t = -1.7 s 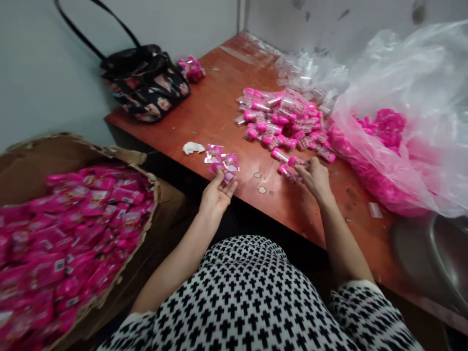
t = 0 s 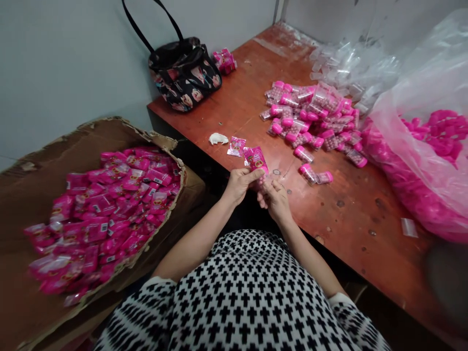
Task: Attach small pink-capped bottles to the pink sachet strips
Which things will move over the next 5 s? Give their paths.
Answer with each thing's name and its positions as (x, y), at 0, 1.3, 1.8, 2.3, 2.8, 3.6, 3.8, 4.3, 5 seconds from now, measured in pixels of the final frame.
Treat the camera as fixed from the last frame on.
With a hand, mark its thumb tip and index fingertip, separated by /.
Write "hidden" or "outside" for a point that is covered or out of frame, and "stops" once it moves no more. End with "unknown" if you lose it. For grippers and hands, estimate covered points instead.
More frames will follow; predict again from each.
small clear bottle with pink cap: (309, 174) (309, 174) (309, 174) (309, 172) (269, 186) (264, 181) (264, 182) (261, 178) hidden
pink printed sachet sleeve: hidden (251, 156) (258, 162) (261, 174) (250, 164) (256, 160) (259, 159) (257, 163) hidden
left hand: (266, 172)/(262, 179) (253, 164)/(254, 158) (256, 169)/(252, 159) (261, 171)/(258, 176) (249, 161)/(250, 166) (264, 167)/(262, 172) (267, 169)/(264, 176) (263, 171)/(261, 177) (193, 151)/(200, 144)
right hand: (264, 181)/(263, 187) (266, 170)/(268, 176) (262, 161)/(266, 155) (309, 172)/(314, 171) (275, 185)/(280, 185) (266, 182)/(273, 180) (269, 180)/(273, 180) (266, 183)/(271, 179) (265, 176)/(267, 180)

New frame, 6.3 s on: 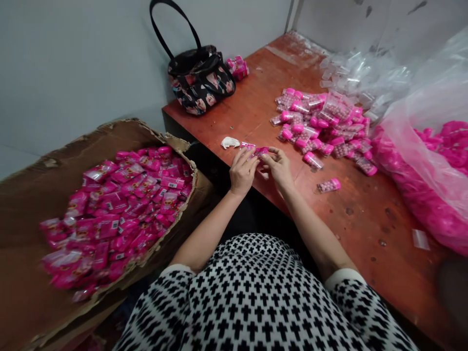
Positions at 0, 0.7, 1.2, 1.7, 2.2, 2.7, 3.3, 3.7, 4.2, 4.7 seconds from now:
small clear bottle with pink cap: (328, 185) (330, 188) (323, 178) (282, 193) (277, 190) (277, 189) (267, 185) (198, 164) hidden hidden
pink printed sachet sleeve: (260, 152) (269, 173) (265, 171) (266, 172) (271, 169) (274, 169) (263, 171) (198, 165) hidden hidden
pink printed sachet sleeve: hidden (248, 152) (248, 152) (248, 152) (248, 152) (248, 152) (248, 152) (248, 152) (249, 151) (263, 165)
left hand: (258, 161)/(260, 157) (267, 174)/(264, 176) (262, 172)/(261, 175) (265, 170)/(264, 175) (276, 172)/(274, 179) (281, 178)/(277, 187) (269, 179)/(268, 186) (200, 174)/(223, 169) (247, 158)/(248, 155) (261, 170)/(259, 168)
right hand: (264, 155)/(270, 151) (329, 177)/(329, 184) (322, 180)/(328, 180) (289, 190)/(286, 184) (284, 188)/(283, 182) (284, 187)/(285, 178) (274, 192)/(275, 184) (264, 185)/(265, 187) (267, 178)/(267, 183) (264, 165)/(268, 155)

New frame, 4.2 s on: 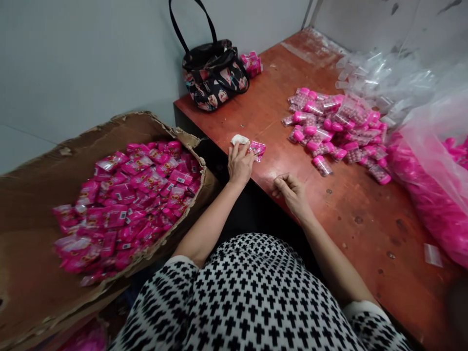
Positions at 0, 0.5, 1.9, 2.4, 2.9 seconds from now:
small clear bottle with pink cap: (322, 166) (322, 166) (278, 188) (280, 185) (276, 184)
pink printed sachet sleeve: (257, 150) (272, 166) (273, 167) (278, 163) (272, 167)
left hand: (255, 157)/(256, 154) (271, 171)/(268, 168) (274, 168)/(270, 175) (283, 174)/(278, 184) (280, 179)/(277, 185)
right hand: (276, 180)/(275, 185) (273, 166)/(278, 156) (281, 189)/(276, 191) (283, 188)/(277, 190) (283, 190)/(282, 186)

